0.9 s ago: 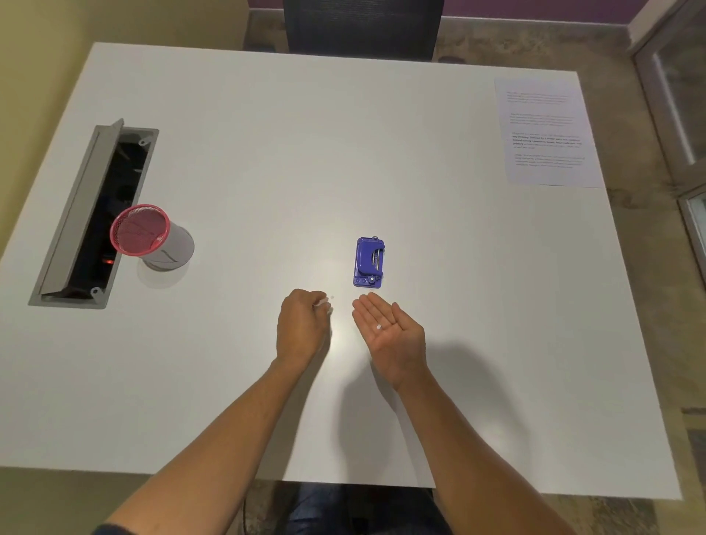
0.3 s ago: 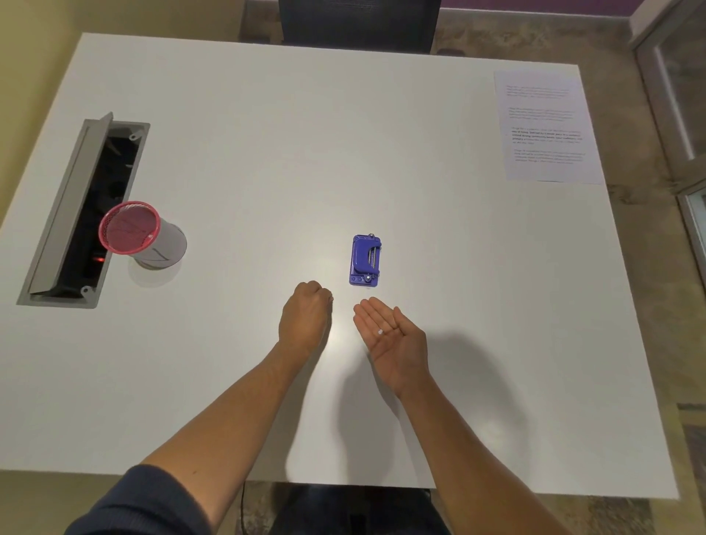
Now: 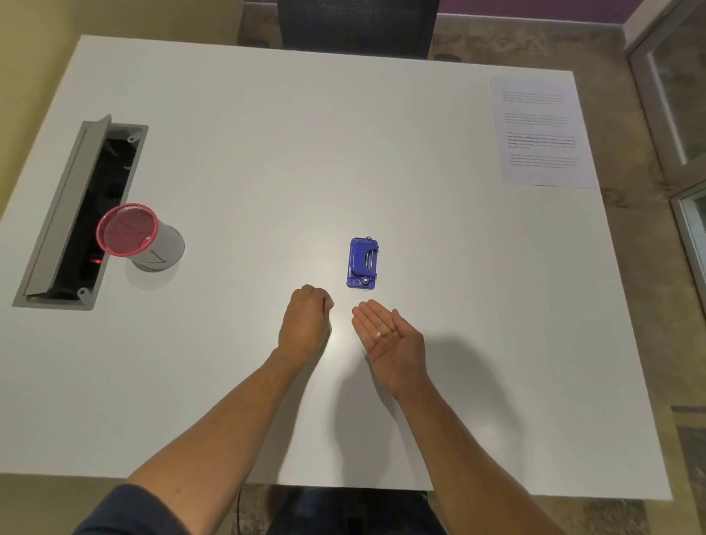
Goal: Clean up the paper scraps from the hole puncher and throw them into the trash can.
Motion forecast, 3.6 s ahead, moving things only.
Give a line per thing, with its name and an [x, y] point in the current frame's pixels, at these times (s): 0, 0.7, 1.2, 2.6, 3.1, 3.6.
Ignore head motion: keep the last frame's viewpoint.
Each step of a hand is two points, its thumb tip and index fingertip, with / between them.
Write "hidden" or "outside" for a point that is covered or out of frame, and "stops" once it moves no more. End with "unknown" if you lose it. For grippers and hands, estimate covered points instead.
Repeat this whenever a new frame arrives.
blue hole puncher: [362, 263] [362, 263] [365, 262] [134, 338] [138, 329] [129, 326]
small white paper scraps: [378, 334] [378, 320] [399, 314] [211, 280] [158, 225] hidden
left hand: [321, 303]/[325, 306] [354, 286]/[361, 282] [359, 253]/[357, 265] [124, 331]/[123, 347] [124, 326]/[127, 337] [114, 317]/[109, 309]
right hand: [388, 311]/[365, 306] [388, 301]/[365, 295] [412, 296]/[390, 289] [214, 257]/[187, 259] [151, 201]/[134, 205] [98, 182]/[105, 180]

